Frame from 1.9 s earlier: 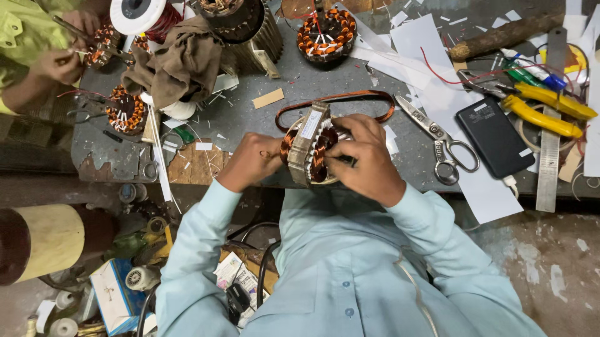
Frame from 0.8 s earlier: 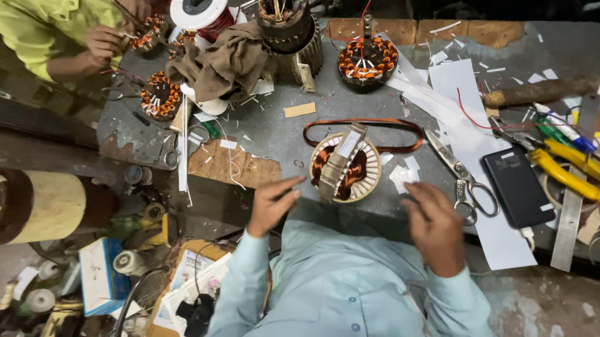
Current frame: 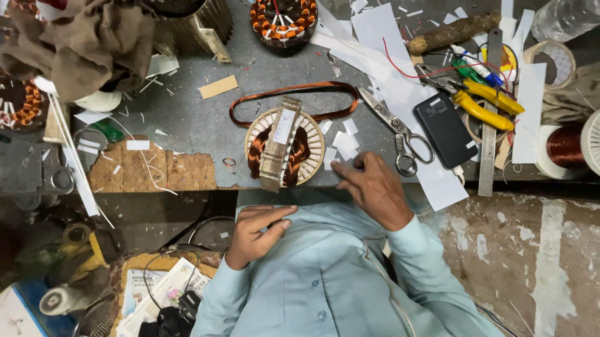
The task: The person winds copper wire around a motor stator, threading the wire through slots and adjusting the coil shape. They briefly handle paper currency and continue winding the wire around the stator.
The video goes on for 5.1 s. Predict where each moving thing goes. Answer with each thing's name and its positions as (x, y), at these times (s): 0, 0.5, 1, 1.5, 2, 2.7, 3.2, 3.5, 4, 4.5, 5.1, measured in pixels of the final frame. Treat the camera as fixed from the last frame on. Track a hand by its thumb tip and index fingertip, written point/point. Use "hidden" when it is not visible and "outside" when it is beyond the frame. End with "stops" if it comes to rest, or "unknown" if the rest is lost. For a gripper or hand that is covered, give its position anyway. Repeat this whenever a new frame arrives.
small white insulation paper piece: hidden hidden (307, 200) (297, 160) hidden hidden hidden hidden hidden hidden hidden
left hand: (287, 221)/(293, 206) (311, 216)/(310, 197) (299, 209)/(300, 195) (223, 173)/(226, 165) (241, 154)/(245, 144) (237, 162)/(248, 146) (237, 158)/(244, 145) (229, 154)/(223, 123) (240, 144)/(231, 105) (251, 147)/(261, 134) (246, 154)/(264, 138)
right hand: (340, 185)/(337, 163) (341, 182)/(337, 174) (314, 202)/(312, 194) (311, 168)/(311, 161) (298, 160)/(297, 154) (294, 163)/(293, 155) (305, 171)/(290, 157) (305, 154)/(307, 142) (297, 148)/(300, 132) (298, 148)/(299, 137) (307, 153)/(300, 146)

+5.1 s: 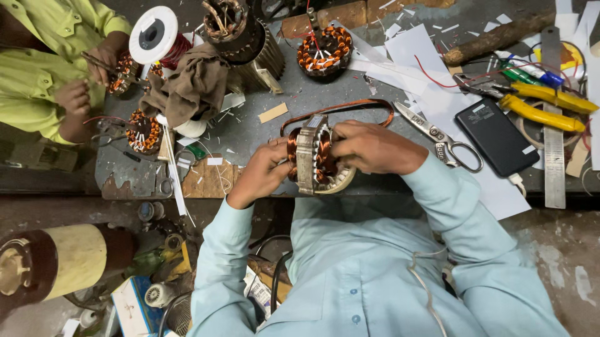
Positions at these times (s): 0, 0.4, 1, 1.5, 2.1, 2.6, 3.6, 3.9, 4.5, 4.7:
left hand: (293, 165)/(306, 152) (295, 151)/(300, 146) (299, 163)/(297, 142) (304, 151)/(305, 134) (297, 156)/(304, 136) (312, 151)/(308, 138) (303, 158)/(301, 143) (299, 154)/(296, 145) (272, 163)/(269, 154) (281, 196)/(277, 190)
right hand: (346, 164)/(338, 157) (340, 154)/(335, 145) (338, 152)/(338, 143) (337, 149)/(340, 141) (340, 149)/(343, 142) (341, 150)/(344, 143) (340, 151)/(342, 148) (342, 153)/(347, 148) (415, 151)/(400, 132) (425, 185)/(428, 163)

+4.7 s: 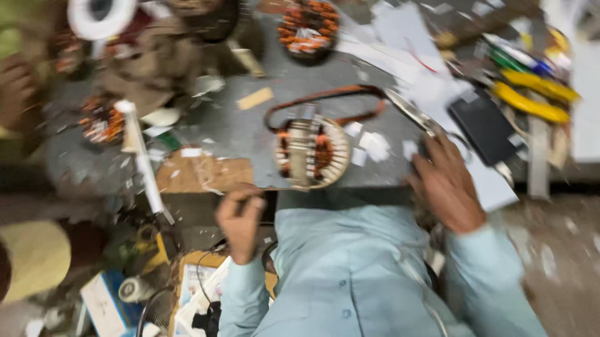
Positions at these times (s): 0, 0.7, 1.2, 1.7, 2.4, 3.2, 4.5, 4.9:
motor stator with copper coils and white label: (302, 150) (302, 150) (302, 150) (301, 150) (305, 146) (303, 147) (310, 140) (304, 121)
small white insulation paper piece: (410, 149) (329, 204) (317, 206) hidden hidden hidden hidden hidden
left hand: (264, 197)/(260, 191) (323, 210)/(327, 195) (309, 210)/(313, 206) (279, 149)/(282, 135) (287, 142)/(285, 134) (281, 138)/(284, 125) (280, 172)/(283, 147) (299, 166)/(292, 140)
right hand: (412, 181)/(415, 159) (337, 212)/(334, 198) (324, 207)/(324, 201) (328, 147)/(327, 143) (326, 148)/(326, 144) (320, 144)/(309, 110) (324, 186)/(322, 149) (313, 147)/(308, 123)

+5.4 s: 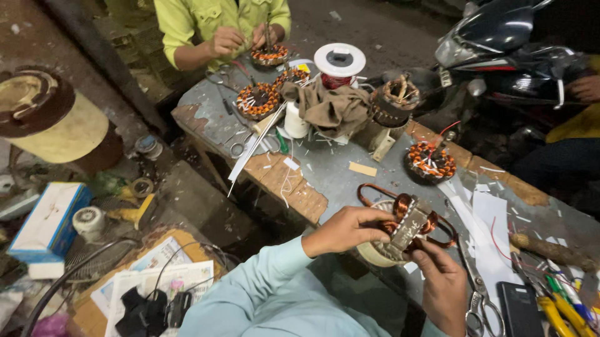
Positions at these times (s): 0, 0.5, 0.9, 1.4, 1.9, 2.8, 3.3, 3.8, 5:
left hand: (385, 238)/(393, 216) (377, 238)/(385, 214) (376, 232)/(384, 217) (392, 246)/(387, 219) (396, 245)/(378, 231) (406, 210)/(407, 180) (380, 240)/(379, 231) (376, 242)/(379, 231) (394, 245)/(401, 229)
right hand: (418, 252)/(414, 239) (416, 248)/(408, 243) (410, 247)/(406, 239) (385, 253)/(408, 233) (387, 252)/(411, 249) (442, 223)/(444, 206) (403, 255)/(408, 250) (403, 259)/(413, 256) (405, 264)/(411, 243)

